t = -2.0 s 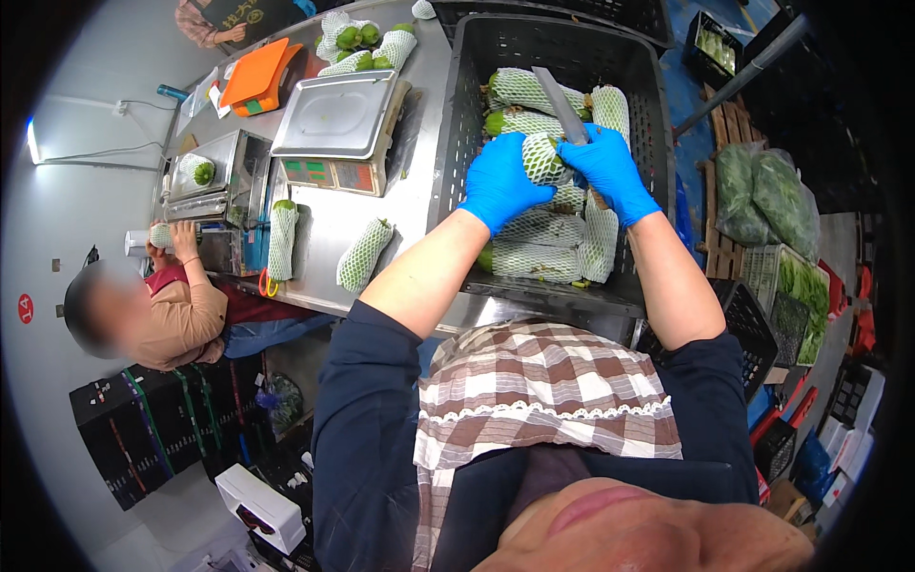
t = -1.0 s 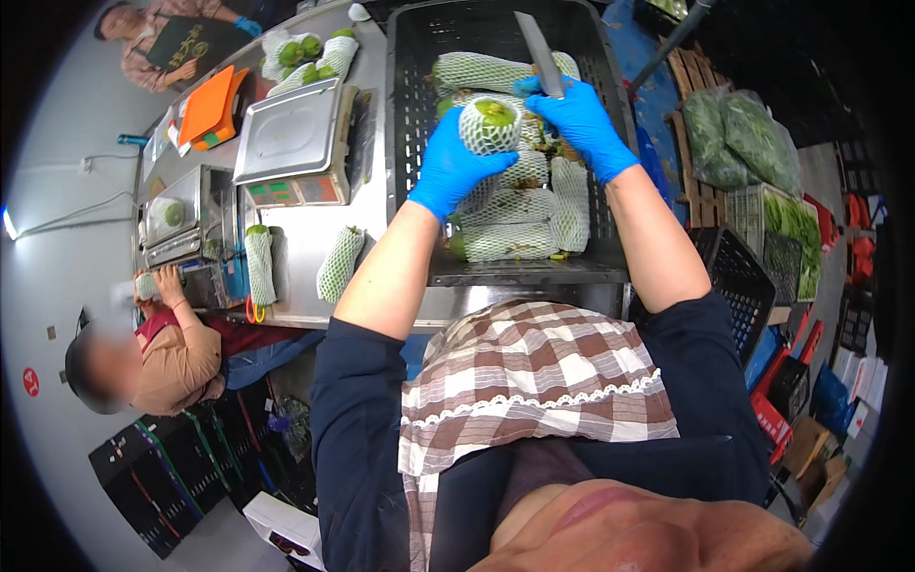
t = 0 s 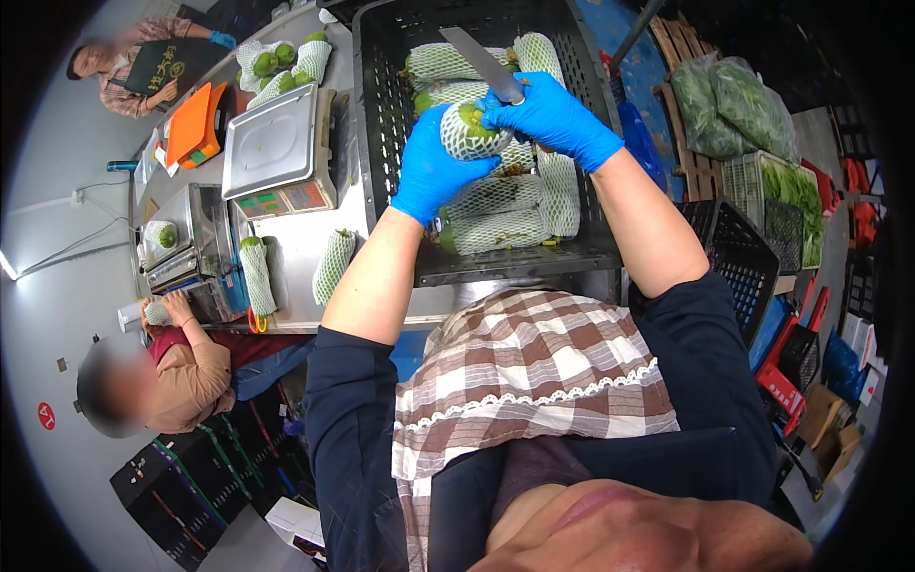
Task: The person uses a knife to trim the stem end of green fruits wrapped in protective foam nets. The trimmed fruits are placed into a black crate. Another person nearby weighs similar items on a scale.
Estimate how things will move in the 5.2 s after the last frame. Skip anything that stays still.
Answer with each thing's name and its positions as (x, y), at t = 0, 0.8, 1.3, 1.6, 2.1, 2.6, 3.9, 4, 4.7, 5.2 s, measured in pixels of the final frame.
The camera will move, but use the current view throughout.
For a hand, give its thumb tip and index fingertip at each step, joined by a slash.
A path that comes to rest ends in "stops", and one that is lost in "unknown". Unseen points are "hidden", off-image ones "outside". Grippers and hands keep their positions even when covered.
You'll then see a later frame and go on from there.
knife with wooden handle: (492, 73) (501, 54) (541, 53) (526, 63) (529, 75) (522, 82) (495, 94) (490, 99) (506, 105) (509, 115)
green fruit in white foam net: (473, 130) (468, 117) (301, 195) (265, 256) (295, 284) stops
green fruit in white foam net: (333, 266) (333, 266) (333, 266) (333, 266) (329, 267) (323, 277) (307, 301) stops
large green fruit in white foam net: (157, 312) (157, 312) (157, 312) (157, 312) (157, 312) (157, 312) (284, 179) (329, 141) (393, 116) (398, 108)
left hand: (497, 162)/(463, 108) (492, 142)/(459, 104) (265, 163)/(252, 152) (286, 248)/(258, 243) (354, 233)/(321, 224) (347, 271)/(313, 264) (326, 174)/(278, 149) (393, 138)/(335, 106) (427, 111)/(347, 89) (443, 109)/(356, 77)
right hand: (484, 117)/(487, 114) (486, 98)/(494, 96) (523, 66)/(524, 64) (509, 87)/(518, 87) (532, 100)/(519, 90) (524, 102)/(516, 96) (492, 109)/(480, 106) (500, 98)/(477, 107) (491, 97)/(485, 103) (496, 95)/(487, 105)

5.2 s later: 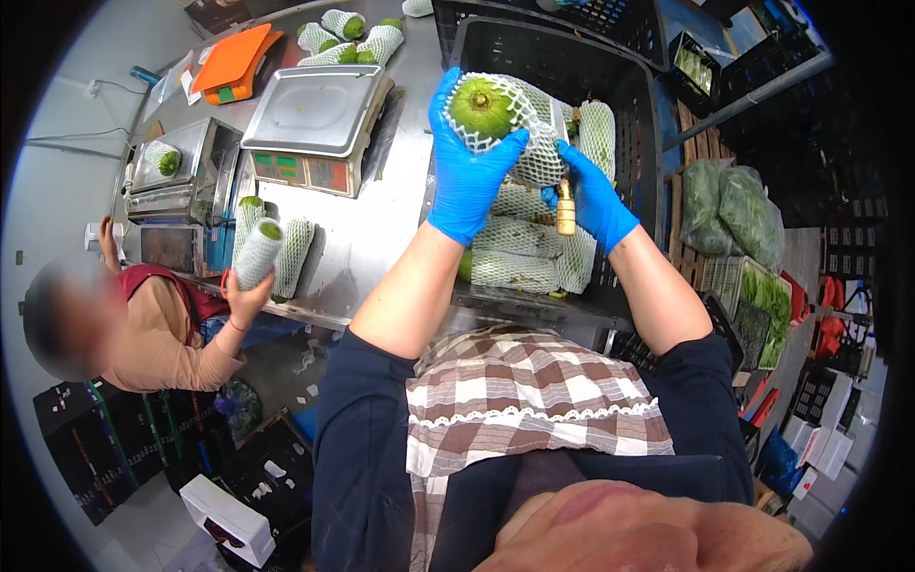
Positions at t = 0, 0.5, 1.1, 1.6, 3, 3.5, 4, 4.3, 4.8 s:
knife with wooden handle: (562, 164) (563, 159) (557, 150) hidden (683, 440) (728, 352) (654, 151) (590, 125) (566, 111)
left hand: (528, 140)/(459, 78) (535, 149)/(454, 72) (492, 124)/(447, 84) (449, 113)/(469, 105) (474, 146)/(475, 143) (479, 160)/(482, 156) (511, 228)/(510, 206) (526, 255)/(522, 227) (548, 234)/(543, 217)
right hand: (560, 144)/(545, 149) (564, 134)/(543, 140) (540, 144)/(529, 145) (512, 148)/(538, 113) (707, 451)/(706, 446) (728, 334)/(732, 320) (637, 159)/(626, 135) (580, 114)/(571, 102) (583, 120)/(579, 109)

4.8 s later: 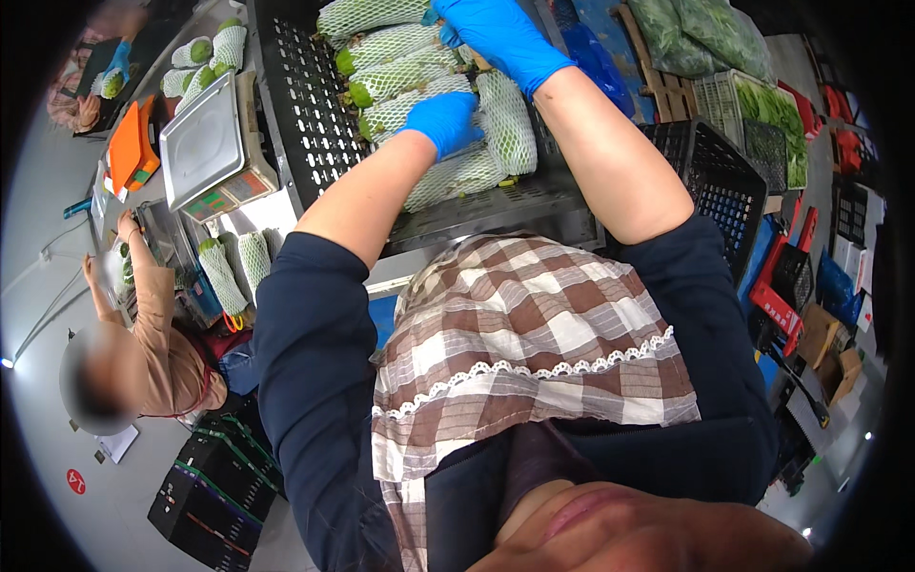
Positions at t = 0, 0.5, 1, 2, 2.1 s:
knife with wooden handle: (413, 0) (378, 4) (367, 16) outside outside
green fruit in white foam net: (506, 123) hidden hidden (473, 104) (469, 93)
left hand: (484, 132)/(472, 115) (522, 176)/(534, 150) (520, 177)/(528, 154) (455, 130)/(459, 80) (449, 123)/(448, 71)
right hand: outside (394, 36)/(386, 28) (394, 45)/(380, 33) (432, 3)/outside (430, 2)/outside

